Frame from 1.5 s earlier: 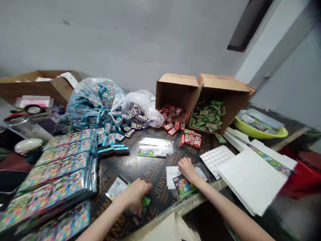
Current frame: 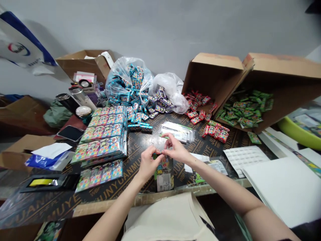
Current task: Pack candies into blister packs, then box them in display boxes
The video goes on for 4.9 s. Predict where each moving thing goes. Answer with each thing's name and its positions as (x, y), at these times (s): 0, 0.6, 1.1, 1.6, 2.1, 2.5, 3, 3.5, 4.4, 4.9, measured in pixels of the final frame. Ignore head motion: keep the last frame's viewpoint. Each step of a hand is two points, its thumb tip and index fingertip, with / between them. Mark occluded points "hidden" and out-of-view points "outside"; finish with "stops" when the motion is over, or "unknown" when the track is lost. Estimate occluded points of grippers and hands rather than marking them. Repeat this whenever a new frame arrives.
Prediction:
blister pack with printed card: (164, 173) (103, 174) (100, 173) stops
blister pack with printed card: (176, 135) (175, 135) (147, 151) (158, 172) (159, 172) (162, 167) (164, 155) (165, 166) (165, 172) (158, 171)
left hand: (164, 155)/(160, 155) (119, 181)/(124, 170) (149, 155)/(156, 149) (161, 162)/(169, 161) (162, 162)/(166, 158) (159, 158)/(158, 164) (162, 163)/(163, 156) (155, 151)/(161, 151) (162, 157)/(162, 156) (152, 157)/(151, 159)
right hand: (163, 153)/(162, 139) (177, 142)/(177, 136) (154, 169)/(148, 158) (162, 160)/(167, 151) (166, 154)/(165, 139) (163, 150)/(162, 148) (166, 151)/(164, 144) (175, 142)/(167, 145) (171, 154)/(168, 153) (169, 175)/(166, 157)

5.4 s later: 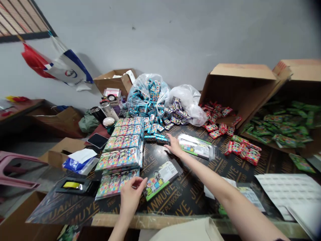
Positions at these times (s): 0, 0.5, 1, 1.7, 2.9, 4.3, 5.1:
blister pack with printed card: (161, 179) (158, 182) (163, 175) (168, 173) (166, 173) (166, 170) (171, 173)
blue candy packet: (163, 139) (171, 170) (182, 162) (188, 161) (188, 172) hidden hidden
purple candy packet: hidden hidden hidden hidden hidden (173, 151) (192, 170)
left hand: (149, 181)/(146, 184) (170, 172)/(169, 168) (170, 184)/(166, 159) (168, 180)/(165, 156) (174, 184)/(170, 156) (170, 151)/(169, 150) (177, 184)/(175, 157)
right hand: (166, 145)/(166, 136) (179, 171)/(172, 160) (182, 173)/(181, 155) (189, 174)/(188, 156) (190, 185)/(189, 164) (177, 141)/(171, 152) (197, 180)/(193, 162)

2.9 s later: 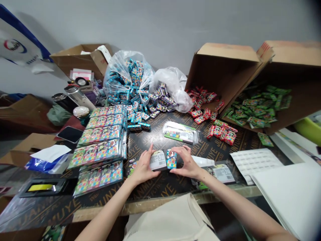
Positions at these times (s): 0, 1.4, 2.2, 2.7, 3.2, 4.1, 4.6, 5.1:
blister pack with printed card: (149, 163) (149, 160) (155, 161) (162, 160) (157, 165) (159, 166) (161, 164) (164, 164)
purple candy packet: hidden (156, 140) (176, 156) hidden hidden hidden hidden hidden
red candy packet: hidden hidden hidden hidden (198, 113) (177, 163) hidden hidden
left hand: (158, 172)/(153, 145) (153, 140)/(153, 139) (161, 170)/(159, 146) (165, 168)/(161, 145) (167, 157)/(165, 149) (164, 175)/(163, 150) (165, 168)/(167, 150) (168, 166)/(166, 151)
right hand: (173, 171)/(172, 152) (161, 129)/(155, 140) (180, 165)/(177, 149) (182, 145)/(182, 133) (197, 118)/(197, 115) (180, 174)/(177, 152) (218, 125)/(225, 117) (241, 113)/(237, 110)

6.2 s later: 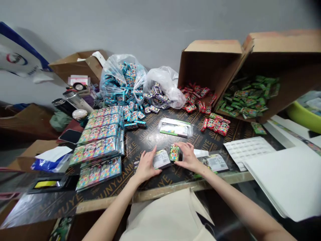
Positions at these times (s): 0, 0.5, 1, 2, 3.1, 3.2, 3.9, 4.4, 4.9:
blister pack with printed card: (154, 161) (162, 164) (159, 167) (163, 168) (160, 168) (159, 168) (158, 169) stops
small white sticker sheet: (198, 155) (198, 155) (198, 155) (198, 155) (190, 158) (190, 158) (178, 153) (168, 157) (170, 152)
left hand: (159, 171)/(157, 147) (160, 153)/(156, 144) (151, 150)/(151, 148) (158, 157)/(161, 155) (156, 157)/(159, 154) (155, 157)/(159, 153) (153, 156)/(158, 155) (150, 157)/(153, 156) (151, 155)/(154, 152)
right hand: (177, 162)/(175, 145) (172, 142)/(177, 134) (164, 146)/(165, 140) (169, 153)/(165, 151) (200, 150)/(201, 151) (199, 151)/(200, 152) (180, 141)/(182, 142) (154, 153)/(152, 144) (159, 141)/(159, 133)

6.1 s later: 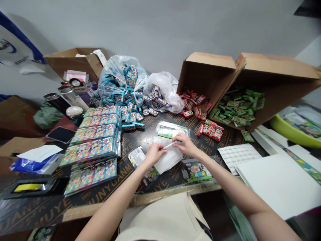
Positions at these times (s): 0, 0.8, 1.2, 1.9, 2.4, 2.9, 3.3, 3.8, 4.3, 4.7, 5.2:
blister pack with printed card: (143, 165) (145, 166) (156, 159) (157, 173) (158, 173) (158, 173) (149, 170) (89, 177) stops
small white sticker sheet: (168, 158) (171, 155) (169, 155) (169, 155) (169, 155) (169, 155) (169, 155) (158, 147) (167, 154) (169, 164) (164, 172)
left hand: (167, 151)/(165, 154) (149, 177)/(157, 159) (158, 170)/(154, 147) (158, 158)/(159, 154) (154, 158)/(155, 158) (158, 158)/(155, 159) (143, 171)/(143, 163) (120, 176)/(118, 168) (159, 159)/(148, 143) (157, 160)/(155, 155) (157, 169)/(144, 152)
right hand: (174, 145)/(173, 144) (183, 148)/(181, 150) (184, 141)/(184, 138) (165, 153)/(162, 145) (158, 151)/(161, 151) (154, 155)/(159, 154) (165, 143)/(165, 137) (173, 150)/(172, 149) (179, 159)/(181, 139) (174, 153)/(173, 145) (175, 168)/(171, 157)

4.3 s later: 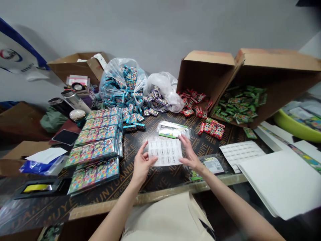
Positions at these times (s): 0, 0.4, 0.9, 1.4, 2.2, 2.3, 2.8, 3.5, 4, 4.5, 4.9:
blister pack with printed card: (174, 131) (174, 131) (174, 131) (174, 131) (174, 131) (174, 131) (174, 131) (174, 131) (171, 131) (156, 144) (148, 164)
blister pack with printed card: (207, 168) (207, 168) (207, 168) (207, 168) (207, 169) (210, 167) (211, 156) (207, 166) stops
small white sticker sheet: (165, 152) (168, 162) (162, 169) (179, 182) (192, 151) (189, 149) (212, 165) (207, 155) (197, 155) stops
left hand: (159, 158)/(148, 143) (157, 159)/(155, 154) (157, 168)/(144, 151) (170, 165)/(167, 162) (178, 148)/(172, 147) (174, 146)/(169, 146) (195, 147)/(194, 150) (196, 151)/(195, 149) (168, 163)/(167, 162) (147, 139)/(155, 137) (147, 152)/(157, 152)
right hand: (178, 158)/(180, 137) (174, 151)/(173, 144) (174, 166)/(171, 156) (187, 163)/(186, 160) (211, 162)/(213, 155) (217, 158)/(219, 155) (218, 150)/(218, 149) (209, 156)/(208, 148) (175, 136)/(176, 126) (165, 141)/(168, 142) (151, 145)/(153, 135)

